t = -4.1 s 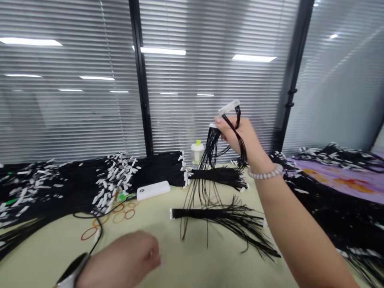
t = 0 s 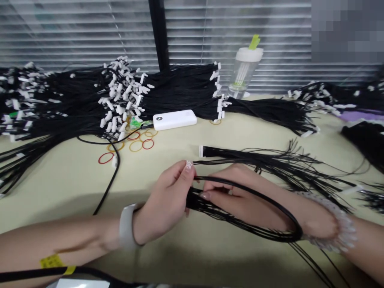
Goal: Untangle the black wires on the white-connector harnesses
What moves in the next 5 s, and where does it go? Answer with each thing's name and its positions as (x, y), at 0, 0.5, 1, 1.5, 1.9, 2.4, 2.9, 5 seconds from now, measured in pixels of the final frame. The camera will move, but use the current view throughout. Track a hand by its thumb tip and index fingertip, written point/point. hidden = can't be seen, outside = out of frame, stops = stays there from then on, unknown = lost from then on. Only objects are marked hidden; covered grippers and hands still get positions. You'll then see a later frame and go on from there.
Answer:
black wire harness with white connectors: (234, 214) (238, 210) (242, 216) (236, 225) (231, 227) (227, 231) (228, 242) (238, 228)
left hand: (194, 165)/(195, 183) (197, 166)/(194, 186) (196, 172)/(197, 193) (196, 173)/(200, 195) (200, 179)/(198, 204) (205, 181)/(196, 209) (208, 189)/(205, 216) (201, 178)/(203, 194)

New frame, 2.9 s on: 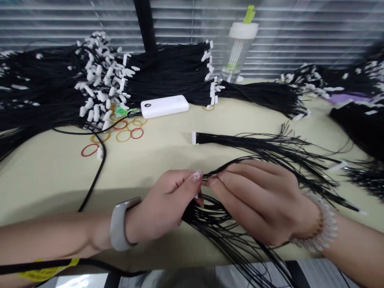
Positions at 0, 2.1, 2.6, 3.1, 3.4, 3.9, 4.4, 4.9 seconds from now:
black wire harness with white connectors: (223, 226) (233, 211) (236, 200) (236, 197) (229, 200) (228, 205) (227, 205) (228, 209)
left hand: (201, 174)/(199, 202) (194, 163)/(196, 180) (194, 161)/(196, 179) (193, 161)/(194, 182) (193, 161)/(194, 183) (194, 164)/(193, 185) (195, 164)/(193, 186) (197, 168)/(193, 188)
right hand: (225, 198)/(223, 199) (207, 191)/(209, 199) (236, 167)/(244, 172) unknown

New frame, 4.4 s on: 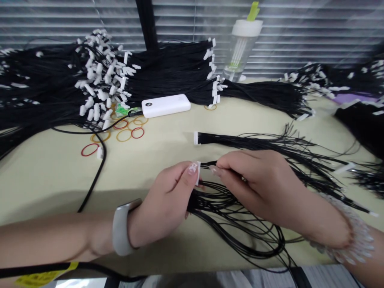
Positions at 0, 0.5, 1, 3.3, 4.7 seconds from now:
black wire harness with white connectors: (231, 210) (232, 214) (229, 210) (233, 187) (240, 192)
left hand: (197, 166)/(195, 188) (200, 170)/(196, 190) (198, 165)/(195, 188) (186, 154)/(190, 167) (191, 157)/(194, 171)
right hand: (221, 172)/(222, 178) (220, 174)/(225, 181) (230, 173)/(221, 177) unknown

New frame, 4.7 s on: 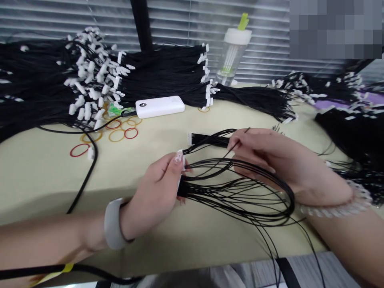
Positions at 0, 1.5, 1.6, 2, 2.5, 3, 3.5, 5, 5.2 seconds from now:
black wire harness with white connectors: (231, 189) (234, 207) (233, 207) (233, 205) (232, 195) (227, 200) (226, 203) (230, 204) (229, 208)
left hand: (186, 156)/(188, 170) (186, 159)/(190, 174) (186, 160)/(190, 175) (187, 161)/(189, 177) (186, 160)/(190, 177) (186, 158)/(189, 177) (187, 161)/(188, 182) (187, 157)/(188, 175) (188, 160)/(188, 179)
right hand: (237, 137)/(230, 155) (210, 186)/(215, 202) (208, 186)/(214, 202) (224, 181)/(224, 191) (298, 95)/(294, 67) (222, 160)/(222, 162) (217, 168)/(218, 173) (207, 184)/(199, 182) (205, 190)/(207, 197)

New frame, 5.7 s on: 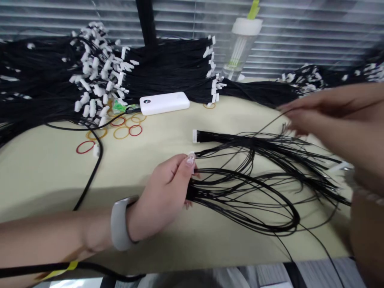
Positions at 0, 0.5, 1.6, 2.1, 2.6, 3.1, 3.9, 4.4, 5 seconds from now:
black wire harness with white connectors: (239, 195) (238, 197) (232, 203) (231, 178) (228, 176) (239, 195) (239, 209) (236, 200) (238, 193)
left hand: (195, 157)/(196, 177) (194, 158)/(197, 178) (198, 163)/(196, 183) (189, 149)/(193, 167) (182, 148)/(187, 163) (190, 156)/(193, 171) (193, 164)/(194, 182) (192, 157)/(194, 175) (193, 157)/(195, 175)
right hand: (291, 119)/(286, 111) (252, 156)/(249, 131) (221, 167)/(222, 166) (252, 169)/(278, 178) (246, 149)/(268, 157) (236, 184)/(227, 192) (211, 193)/(215, 201) unknown

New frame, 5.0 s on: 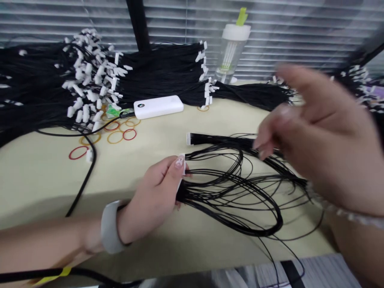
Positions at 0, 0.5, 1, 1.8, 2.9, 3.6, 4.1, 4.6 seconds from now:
black wire harness with white connectors: (227, 194) (225, 200) (223, 205) (225, 184) (226, 208) (225, 193) (222, 202) (221, 205)
right hand: (275, 117)/(273, 83) (216, 162)/(215, 165) (211, 171)/(211, 172) (230, 153)/(249, 149) (212, 193)/(214, 197) (272, 109)/(262, 101) (221, 163)/(223, 170) (212, 171)/(216, 177)

